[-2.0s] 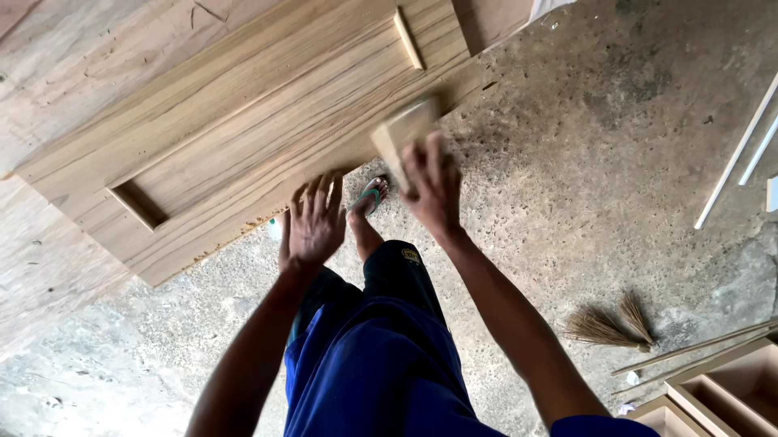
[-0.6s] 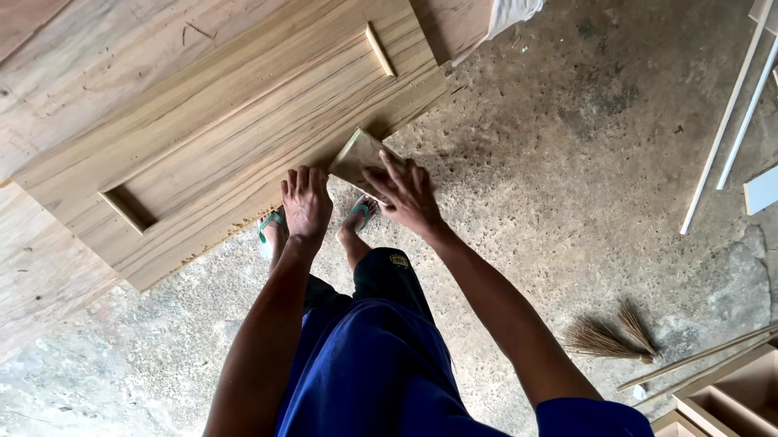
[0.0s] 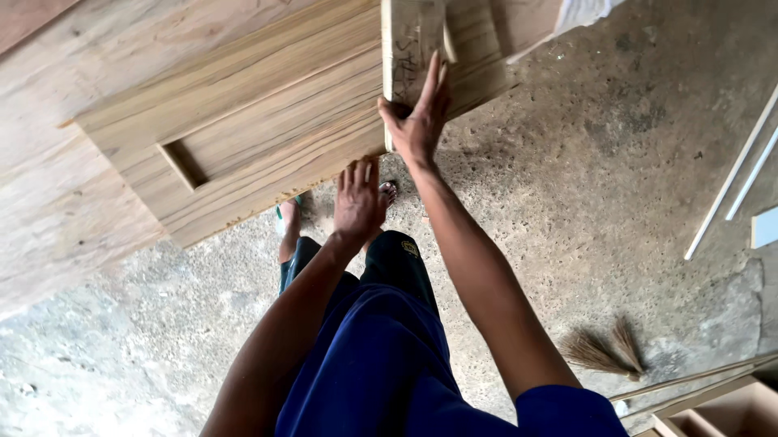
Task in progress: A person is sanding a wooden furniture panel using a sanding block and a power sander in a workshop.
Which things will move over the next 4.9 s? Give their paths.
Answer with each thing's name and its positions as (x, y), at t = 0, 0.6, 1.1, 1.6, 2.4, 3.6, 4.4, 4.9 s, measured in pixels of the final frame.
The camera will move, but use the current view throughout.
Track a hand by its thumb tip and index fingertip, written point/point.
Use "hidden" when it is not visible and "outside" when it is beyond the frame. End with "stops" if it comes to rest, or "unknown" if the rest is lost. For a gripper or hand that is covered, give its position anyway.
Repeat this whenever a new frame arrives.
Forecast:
wooden sanding block: (415, 67) (388, 83) (361, 86) (408, 109) (356, 92) (422, 139) (447, 135) (402, 125)
left hand: (389, 190)/(376, 158) (347, 193)/(337, 176) (341, 186)/(342, 170) (348, 176)/(346, 173) (337, 194)/(350, 177) (310, 217)/(306, 192) (295, 200)/(301, 192) (299, 235)/(281, 195)
right hand: (379, 98)/(442, 60) (360, 111)/(408, 77) (338, 121)/(381, 89) (386, 124)/(437, 114) (329, 116)/(377, 85) (384, 186)/(411, 143) (401, 158)/(443, 127) (372, 155)/(417, 117)

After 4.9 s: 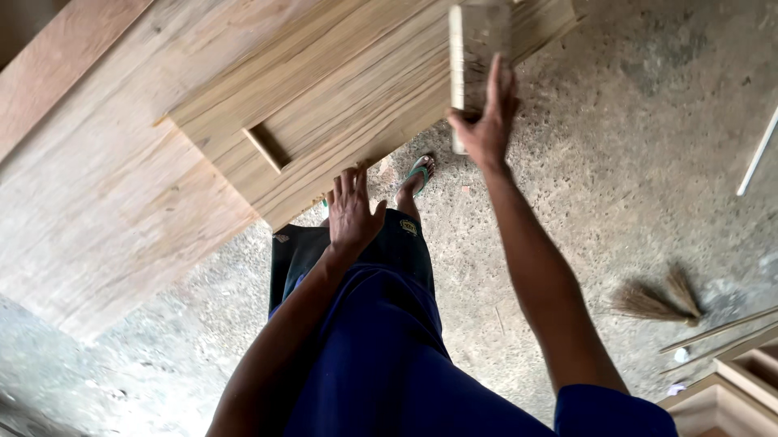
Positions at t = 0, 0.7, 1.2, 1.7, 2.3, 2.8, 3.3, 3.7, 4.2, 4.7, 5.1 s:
wooden sanding block: (481, 73) (374, 96) (378, 122) (371, 164) (430, 131) (409, 156) (355, 180) (360, 186) (382, 173) (350, 194) (344, 187)
left hand: (386, 202)/(365, 164) (373, 220)/(363, 178) (348, 225)/(342, 190) (349, 229)/(345, 191) (345, 240)/(342, 230) (335, 246)/(333, 207) (342, 256)/(328, 217) (337, 256)/(330, 236) (324, 264)/(315, 249) (324, 246)/(314, 236) (317, 248)/(312, 241)
right hand: (447, 112)/(502, 60) (362, 143)/(381, 101) (366, 162)/(383, 122) (373, 203)/(377, 163) (405, 183)/(422, 136) (395, 197)/(408, 157) (367, 216)/(357, 185) (374, 223)/(363, 191) (377, 216)/(375, 182) (350, 235)/(347, 202) (350, 226)/(348, 191)

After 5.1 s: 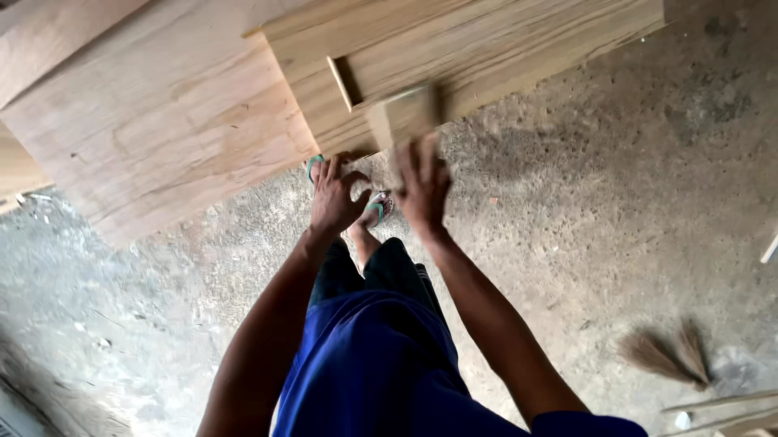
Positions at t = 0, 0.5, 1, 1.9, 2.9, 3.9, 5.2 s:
wooden sanding block: (407, 131) (388, 139) (412, 136) (345, 67) (360, 158) (361, 151) (532, 197)
left hand: (367, 188)/(364, 181) (366, 186)/(365, 174) (368, 187)/(365, 173) (355, 212)/(351, 187) (314, 98)/(293, 50) (312, 108)/(296, 54) (458, 123)/(451, 93)
right hand: (401, 178)/(414, 132) (406, 168)/(406, 139) (426, 166)/(428, 132) (333, 114)/(377, 61) (367, 200)/(369, 164) (378, 194)/(388, 155) (499, 198)/(523, 193)

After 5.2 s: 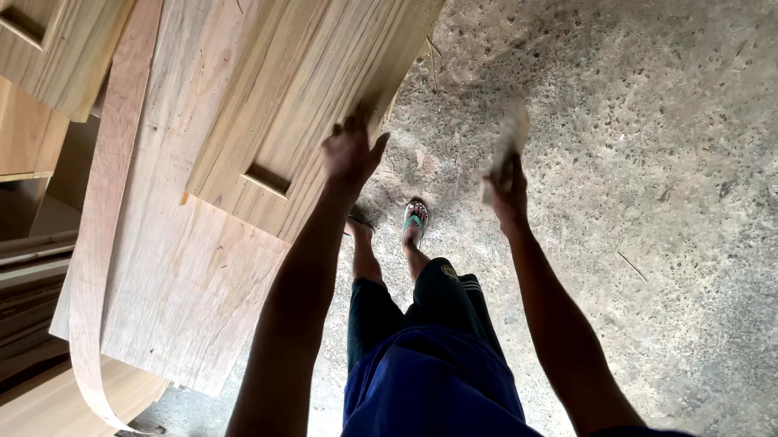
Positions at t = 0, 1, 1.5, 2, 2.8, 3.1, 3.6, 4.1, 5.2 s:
wooden sanding block: (508, 152) (481, 217) (470, 204) (377, 124) (405, 73) (436, 51) (335, 218) (396, 225) outside
left hand: (387, 142)/(362, 123) (375, 121)/(369, 119) (396, 161)/(405, 155) (315, 132)/(296, 106) (304, 126)/(306, 95) (305, 126)/(307, 95) (309, 133)/(306, 102) (316, 131)/(307, 104) outside
right hand: (477, 173)/(495, 155) (459, 237)/(485, 217) (448, 228)/(475, 202) (406, 167)/(390, 125) (411, 143)/(404, 101) (427, 103)/(441, 88) (356, 244)/(344, 226) (377, 269)/(407, 234) (458, 56)/(467, 3)

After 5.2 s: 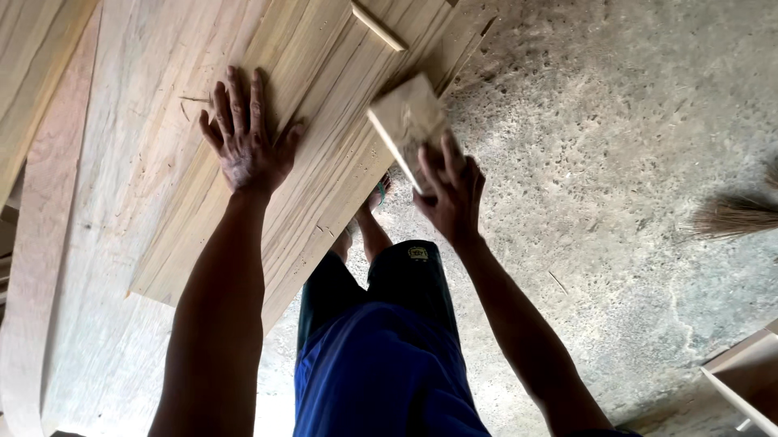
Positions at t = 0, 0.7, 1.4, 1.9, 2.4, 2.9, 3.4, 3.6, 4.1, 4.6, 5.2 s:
wooden sanding block: (413, 131) (491, 42) (458, 48) (439, 51) (441, 62) (462, 99) (462, 328) (455, 323) (508, 230) (487, 40) (511, 49)
left hand: (303, 123)/(252, 75) (307, 130)/(259, 74) (306, 127)/(259, 73) (305, 130)/(259, 77) (305, 133)/(258, 77) (308, 130)/(256, 76) (457, 69)/(439, 10) (479, 54)/(471, 16) (431, 3)/(437, 1) (383, 80)/(331, 21) (384, 81)/(338, 26)
right hand: (416, 187)/(428, 153) (467, 116)/(496, 68) (463, 112)/(477, 62) (465, 123)/(456, 64) (464, 129)/(462, 69) (459, 166)/(488, 111) (448, 347)/(470, 336) (440, 347)/(458, 334) (474, 256)/(514, 225) (496, 105)/(506, 54) (519, 103)/(524, 55)

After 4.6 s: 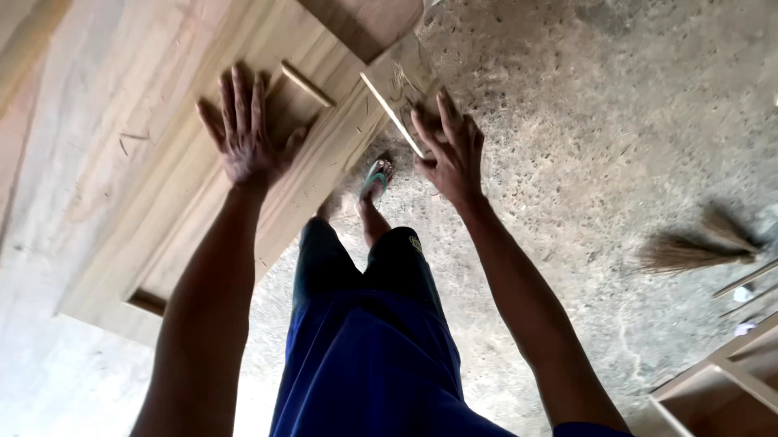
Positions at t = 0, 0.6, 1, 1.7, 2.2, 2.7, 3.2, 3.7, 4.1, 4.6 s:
wooden sanding block: (407, 97) (431, 106) (422, 109) (390, 117) (469, 84) (416, 99) (487, 151) (413, 127) (417, 131) (423, 133)
left hand: (307, 128)/(259, 73) (309, 127)/(266, 77) (310, 128)/(269, 78) (308, 132)/(271, 77) (346, 180)/(309, 124) (312, 211)/(292, 157) (325, 189)/(285, 135) (287, 89)/(240, 62) stops
right hand: (420, 152)/(420, 112) (442, 152)/(438, 113) (441, 152)/(438, 114) (418, 167)/(408, 134) (450, 145)/(476, 96) (420, 160)/(427, 113) (471, 185)/(488, 154) (418, 176)/(426, 129) (421, 179)/(423, 147) (431, 170)/(426, 144)

